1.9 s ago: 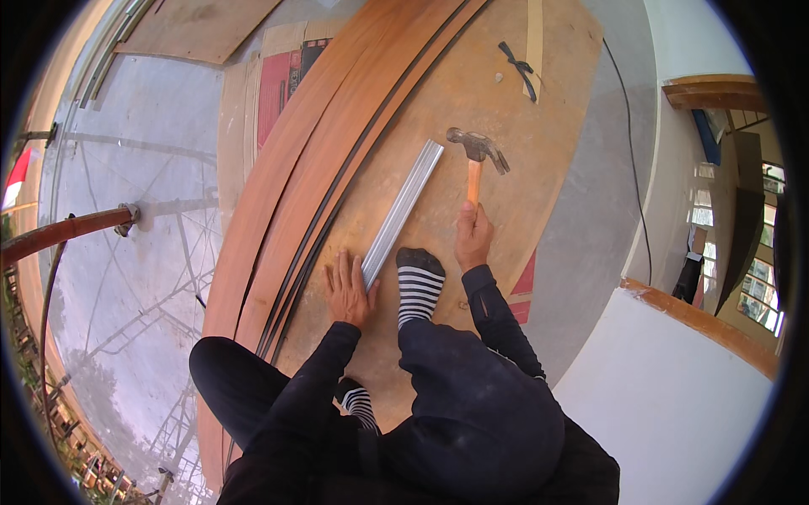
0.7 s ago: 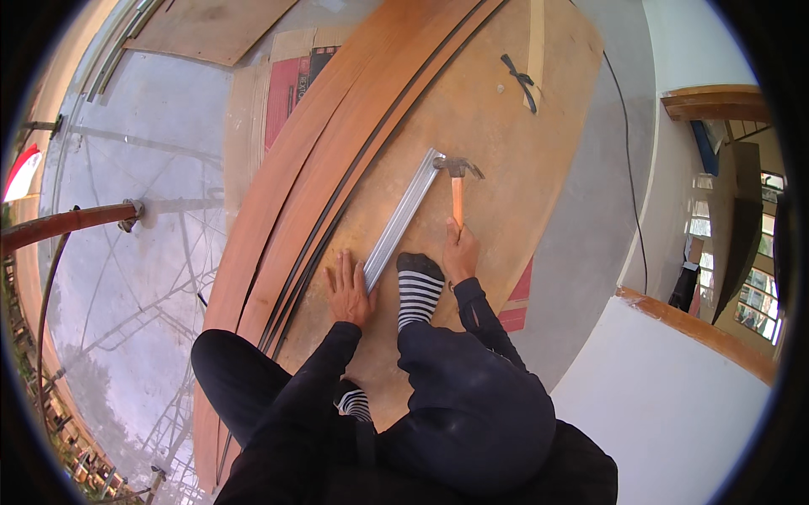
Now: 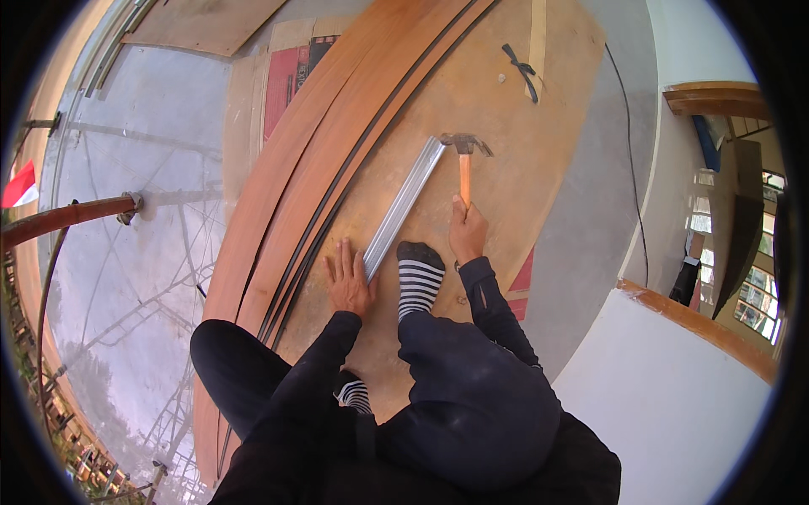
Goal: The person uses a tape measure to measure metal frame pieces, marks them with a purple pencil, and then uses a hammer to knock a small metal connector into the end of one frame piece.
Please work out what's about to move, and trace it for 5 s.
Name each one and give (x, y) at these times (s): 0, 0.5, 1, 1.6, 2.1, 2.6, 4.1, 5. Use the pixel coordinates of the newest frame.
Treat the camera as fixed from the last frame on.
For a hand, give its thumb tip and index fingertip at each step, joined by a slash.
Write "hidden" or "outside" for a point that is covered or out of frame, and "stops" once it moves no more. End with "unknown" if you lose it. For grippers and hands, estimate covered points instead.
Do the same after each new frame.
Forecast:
claw hammer with orange handle: (465, 178) (470, 176) (473, 189) (476, 170) (465, 170) (475, 187) (484, 197) (477, 180)
right hand: (457, 198)/(457, 210) (458, 194)/(458, 211) (462, 209)/(461, 224) (459, 192)/(458, 208) (455, 192)/(455, 208) (454, 210)/(454, 226) (470, 215)/(465, 237) (466, 204)/(465, 218)

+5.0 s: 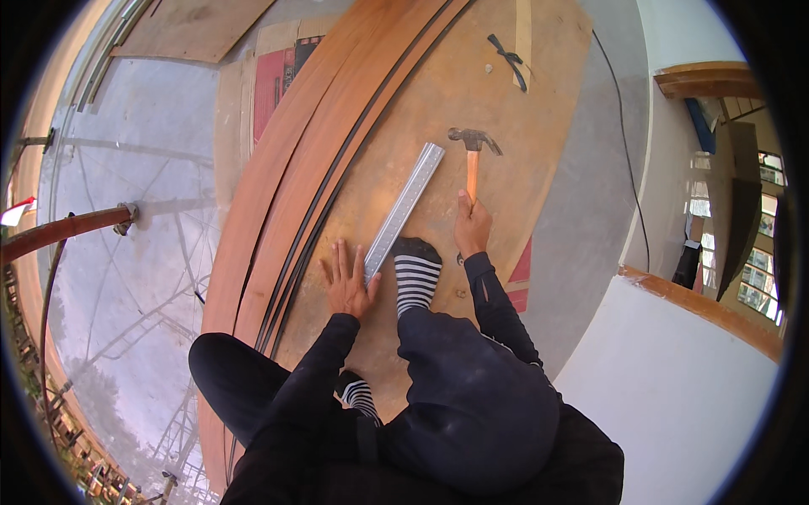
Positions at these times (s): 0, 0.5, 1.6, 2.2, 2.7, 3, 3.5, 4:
claw hammer with orange handle: (473, 173) (479, 191) (468, 186) (475, 193) (445, 180) (448, 183) (447, 173) (452, 196)
long silver metal frame piece: (383, 242) (390, 243) hidden (370, 244) (370, 241) (374, 236) (366, 240) (373, 236)
right hand: (463, 197)/(462, 212) (460, 202)/(460, 218) (459, 207)/(460, 222) (468, 214)/(463, 235) (444, 199)/(447, 213) (442, 200)/(445, 214) (445, 196)/(446, 207) (434, 212)/(439, 225)

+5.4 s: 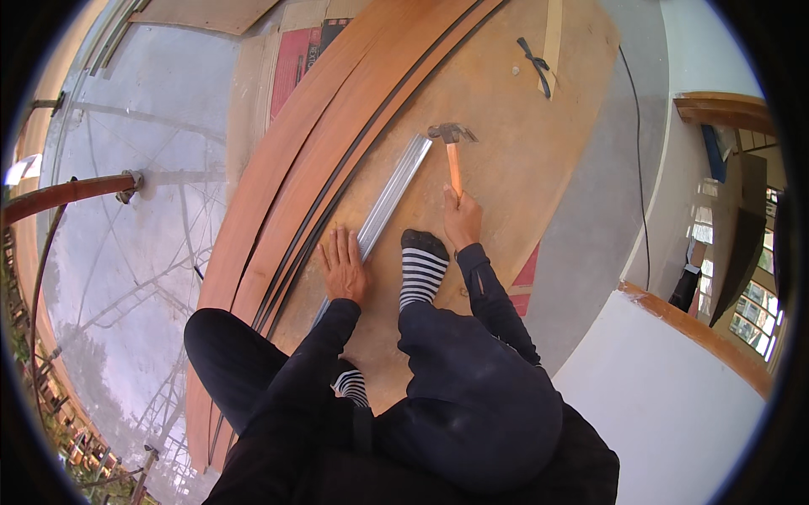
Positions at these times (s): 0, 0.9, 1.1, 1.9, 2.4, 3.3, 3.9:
claw hammer with orange handle: (454, 165) (460, 199) (453, 194) (438, 177) (462, 193) (472, 181) (461, 190)
long silver metal frame piece: (373, 227) (371, 233) (369, 233) (369, 231) (383, 238) stops
left hand: (367, 257)/(350, 232) (371, 255)/(351, 242) (369, 257)/(353, 245) (370, 256)/(353, 243) (384, 265)/(369, 249) (384, 258)/(365, 231) (386, 259)/(369, 232)
right hand: (449, 189)/(452, 203) (452, 220)/(453, 238) (444, 215)/(445, 229) (441, 197)/(445, 211) (456, 215)/(455, 231) (461, 201)/(460, 216) (456, 212)/(458, 225)

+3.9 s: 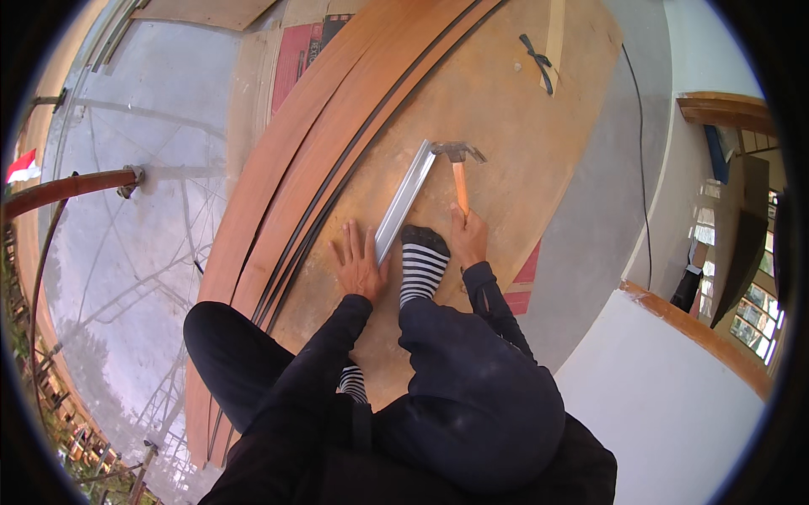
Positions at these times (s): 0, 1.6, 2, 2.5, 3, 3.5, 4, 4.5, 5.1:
claw hammer with orange handle: (460, 184) (464, 171) (435, 183) (434, 182) (427, 165) (429, 167) (442, 164) (427, 191) (430, 185)
long silver metal frame piece: (386, 231) (383, 236) (363, 225) (360, 225) (369, 222) (367, 223) (365, 219) (368, 226) (372, 223)
left hand: (385, 254)/(368, 227) (381, 259)/(366, 238) (366, 249)/(345, 229) (367, 245)/(344, 217) (368, 246)/(347, 218) (372, 245)/(351, 218) (366, 248)/(347, 225) (370, 253)/(360, 234) (369, 253)/(362, 235)
right hand: (455, 207)/(457, 220) (453, 193)/(454, 210) (439, 207)/(442, 223) (429, 200)/(432, 209) (424, 190)/(430, 203) (433, 182)/(437, 195) (436, 186)/(441, 203) (431, 214)/(439, 229) (430, 202)/(438, 213)

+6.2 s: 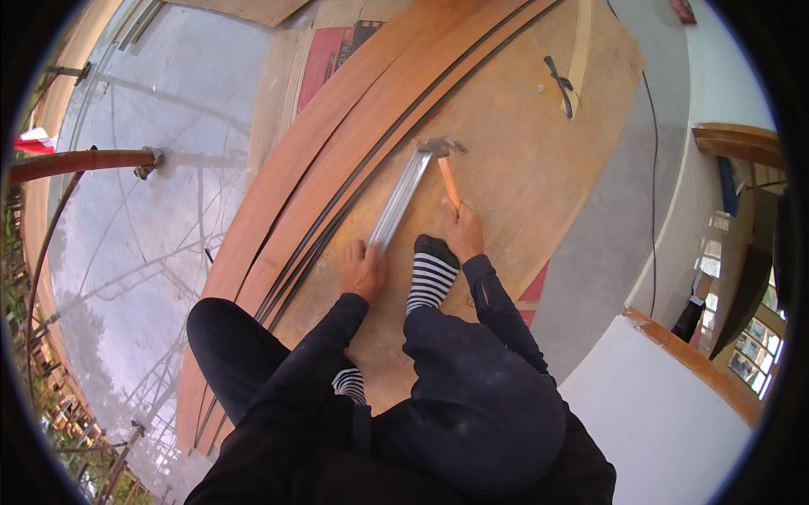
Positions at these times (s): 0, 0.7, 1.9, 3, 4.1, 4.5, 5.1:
claw hammer with orange handle: (449, 179) (494, 197) hidden hidden hidden hidden hidden
long silver metal frame piece: (384, 231) (344, 244) (85, 295) (113, 299) (222, 366) (230, 353) (232, 355)
left hand: (382, 261)/(377, 241) (345, 274)/(325, 253) (150, 303)/(103, 282) (182, 268)/(134, 199) (340, 195)/(289, 142) (346, 179)/(322, 135) (352, 154)/(347, 139)
right hand: (449, 194)/(452, 209) (406, 136)/(377, 138) (72, 147)/(46, 121) (109, 256)/(123, 134) (360, 145)/(341, 114) (369, 118)/(365, 96) (388, 123)/(369, 99)

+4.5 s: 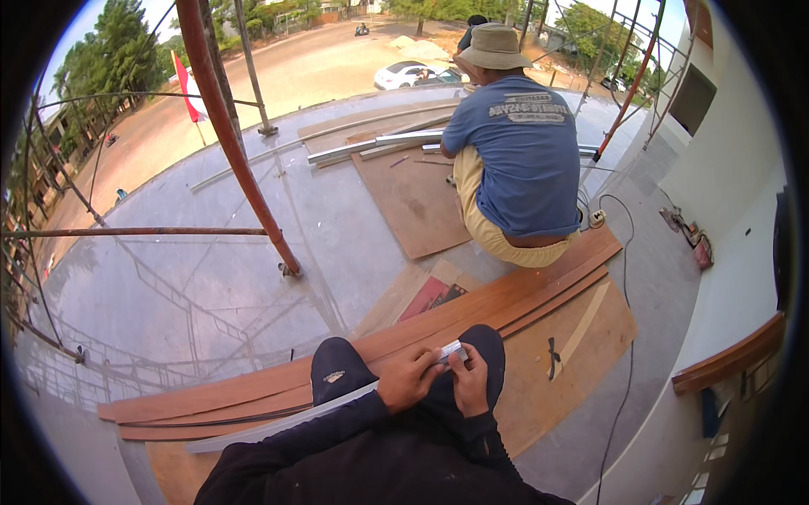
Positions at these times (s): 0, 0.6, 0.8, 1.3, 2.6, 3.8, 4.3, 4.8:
long silver metal frame piece: (341, 403) (334, 406) (328, 409) (313, 407) (320, 392) (327, 397) (323, 391) (308, 380)
left hand: (441, 370)/(441, 355) (443, 364)/(442, 358) (442, 364)/(442, 361) (441, 351)/(443, 348) (429, 348)/(428, 357) (407, 374)/(398, 366) (383, 378)/(373, 372) (363, 360)/(347, 345)
right hand: (453, 356)/(453, 346) (458, 360)/(454, 348) (463, 368)/(452, 348) (463, 358)/(450, 339) (474, 346)/(476, 324) (467, 354)/(490, 341) stops

